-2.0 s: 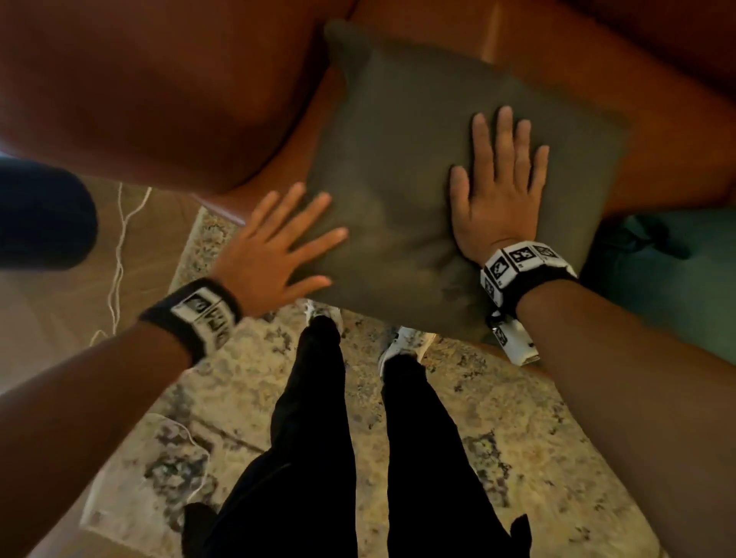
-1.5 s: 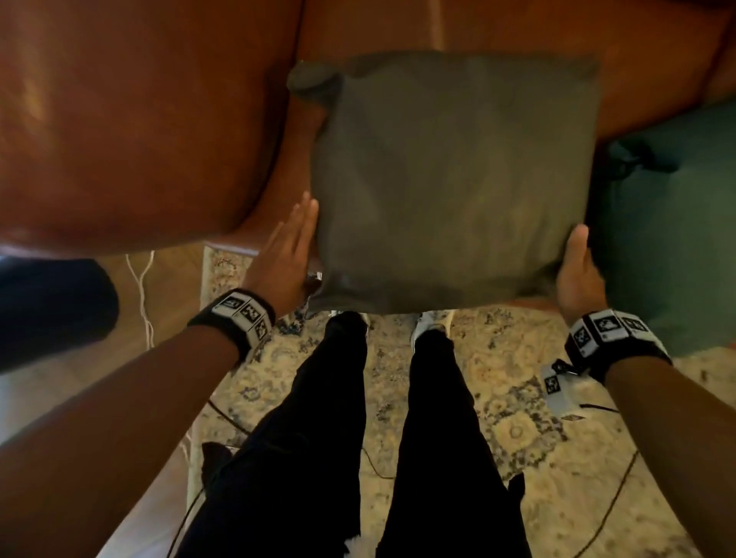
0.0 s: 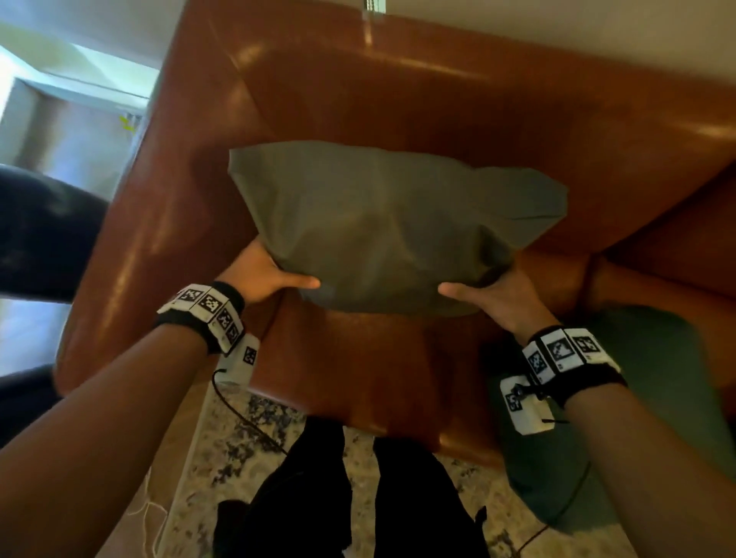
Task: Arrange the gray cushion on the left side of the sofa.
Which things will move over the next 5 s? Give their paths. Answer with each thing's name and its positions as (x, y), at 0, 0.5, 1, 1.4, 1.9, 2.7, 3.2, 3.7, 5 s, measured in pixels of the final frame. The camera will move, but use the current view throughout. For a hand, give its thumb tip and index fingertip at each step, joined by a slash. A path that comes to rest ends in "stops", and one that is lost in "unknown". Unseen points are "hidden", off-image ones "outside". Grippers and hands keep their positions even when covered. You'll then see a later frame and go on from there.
gray cushion: (393, 228) (384, 198) (385, 197) (384, 194) (384, 194) (388, 204) (394, 218) stops
left hand: (318, 285)/(308, 226) (315, 248)/(304, 192) (318, 240)/(300, 182) (341, 248)/(337, 194) (321, 204)/(311, 143) (328, 153)/(326, 116) (313, 132)/(308, 108) (301, 189)/(287, 126) (306, 340)/(318, 322)
right hand: (440, 287)/(468, 242) (424, 252)/(463, 228) (420, 241)/(484, 219) (417, 254)/(412, 205) (451, 220)/(495, 167) (422, 172)/(456, 150) (453, 160)/(487, 140) (441, 226)/(474, 173) (407, 394)/(428, 371)

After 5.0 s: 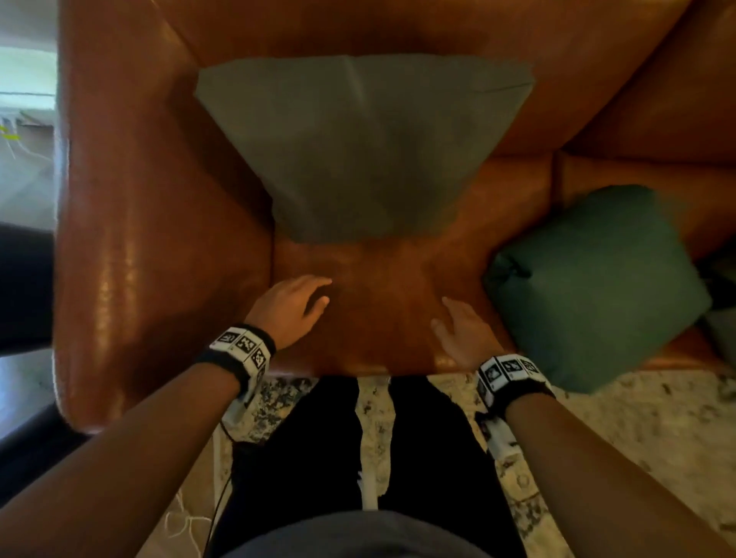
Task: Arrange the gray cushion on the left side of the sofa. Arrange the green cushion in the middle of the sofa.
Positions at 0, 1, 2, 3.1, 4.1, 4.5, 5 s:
green cushion: (600, 285) (647, 287) (621, 292) (648, 292) (634, 299) (644, 295) (635, 297)
left hand: (325, 298)/(329, 279) (551, 323)/(523, 299) (524, 246)/(490, 235) (536, 254)/(514, 236) (520, 239)/(509, 224) (520, 235)/(505, 229) (510, 228)/(494, 234)
right hand: (433, 321)/(444, 296) (668, 260)/(687, 245) (669, 255)/(664, 253) (657, 251)/(687, 258) (663, 246)/(674, 240) (669, 242)/(676, 238) (675, 241)/(674, 232)

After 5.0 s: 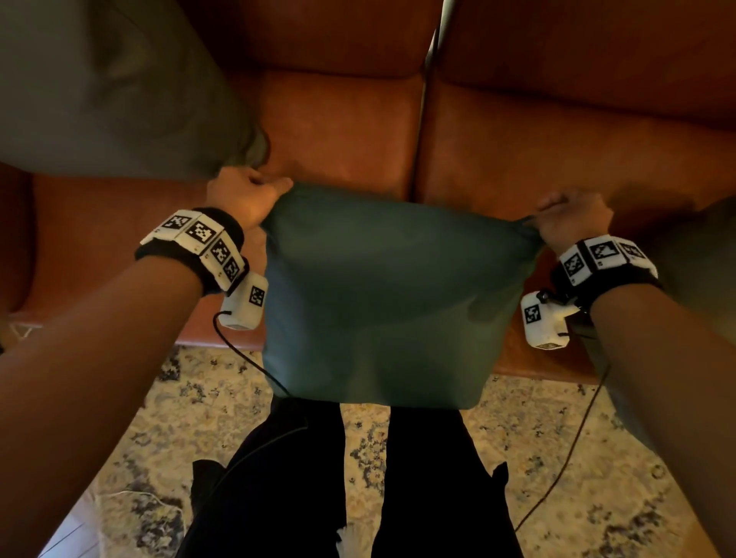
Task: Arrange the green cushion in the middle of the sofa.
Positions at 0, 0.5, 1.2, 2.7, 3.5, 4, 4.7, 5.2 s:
green cushion: (389, 297) (389, 296) (392, 297) (417, 218) (415, 220) (419, 223) (416, 229) (416, 232)
left hand: (287, 178)/(276, 185) (298, 177)/(275, 182) (288, 166)/(277, 156) (305, 323)/(310, 316) (316, 309)/(321, 295) (302, 300)/(308, 310) (288, 325)/(302, 323) (302, 339)/(308, 337)
right hand: (536, 220)/(537, 207) (529, 211)/(538, 240) (544, 210)/(534, 229) (514, 315)/(515, 291) (492, 313)/(491, 311) (494, 337)/(510, 334) (510, 326)/(501, 339) (503, 347)/(501, 348)

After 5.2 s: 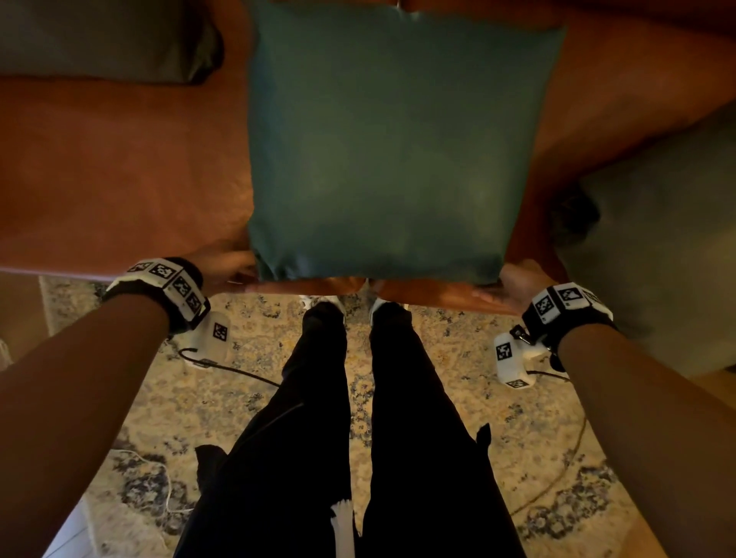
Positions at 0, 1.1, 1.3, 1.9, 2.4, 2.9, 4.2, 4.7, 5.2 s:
green cushion: (391, 144) (391, 145) (393, 145) (391, 149) (390, 149) (389, 149) (398, 219) stops
left hand: (268, 266)/(274, 264) (281, 264)/(295, 264) (270, 259)/(288, 247) (257, 253)/(263, 256) (250, 256)/(259, 257) (253, 252)/(265, 259) (329, 148)/(287, 99) (340, 201)/(333, 146) (363, 238)/(377, 178)
right hand: (483, 275)/(482, 276) (497, 274)/(491, 271) (507, 261)/(498, 262) (504, 272)/(500, 274) (500, 285)/(485, 281) (519, 268)/(510, 274) (377, 219)/(407, 178) (381, 222)/(408, 183) (386, 218)/(412, 179)

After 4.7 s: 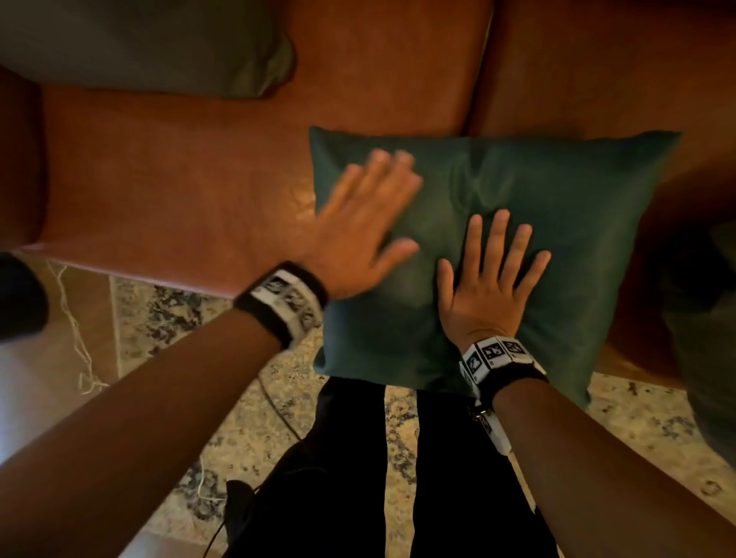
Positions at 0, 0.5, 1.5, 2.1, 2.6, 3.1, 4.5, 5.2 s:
left hand: (407, 239)/(405, 177) (429, 281)/(452, 214) (319, 269)/(282, 221) (473, 293)/(462, 217) (474, 290)/(463, 217) (479, 282)/(468, 209) (477, 290)/(468, 215) (376, 306)/(359, 251)
right hand: (449, 261)/(486, 220) (455, 257)/(490, 215) (465, 252)/(499, 208) (498, 237)/(501, 183) (550, 154)/(542, 130) (603, 201)/(643, 159) (523, 382)/(571, 349) (431, 269)/(453, 214)

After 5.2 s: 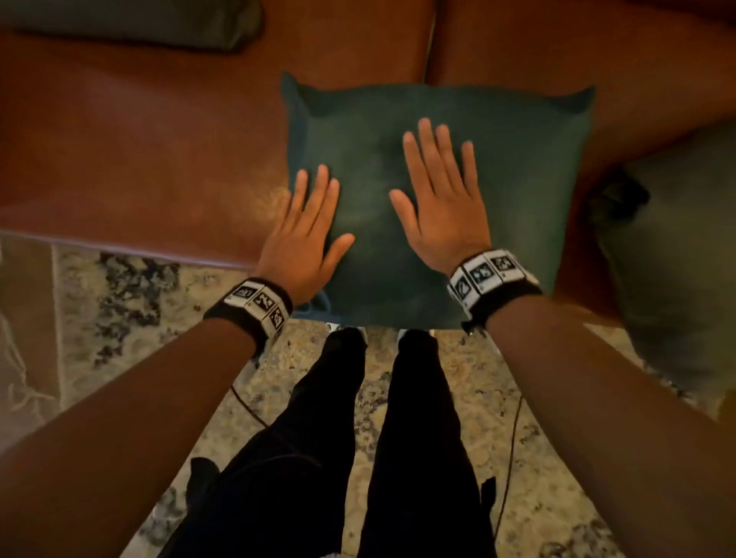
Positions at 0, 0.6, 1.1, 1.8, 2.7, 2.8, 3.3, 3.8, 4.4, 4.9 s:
green cushion: (428, 201) (428, 201) (428, 201) (428, 201) (429, 206) (430, 200) (466, 70) (416, 251) (432, 178) (433, 165)
left hand: (348, 234)/(330, 182) (259, 340)/(233, 323) (303, 310)/(274, 287) (365, 292)/(339, 243) (317, 175)/(307, 165) (316, 150)/(309, 147) outside/(246, 41) (340, 243)/(325, 232) (346, 176)/(312, 160) (328, 119)/(267, 103)
right hand: (398, 189)/(415, 137) (394, 185)/(407, 136) (386, 183)/(399, 134) (388, 173)/(398, 126) (570, 191)/(566, 214) (579, 169)/(573, 199) outside/(651, 53) (504, 237)/(506, 218) (457, 146)/(486, 87) (392, 174)/(414, 124)

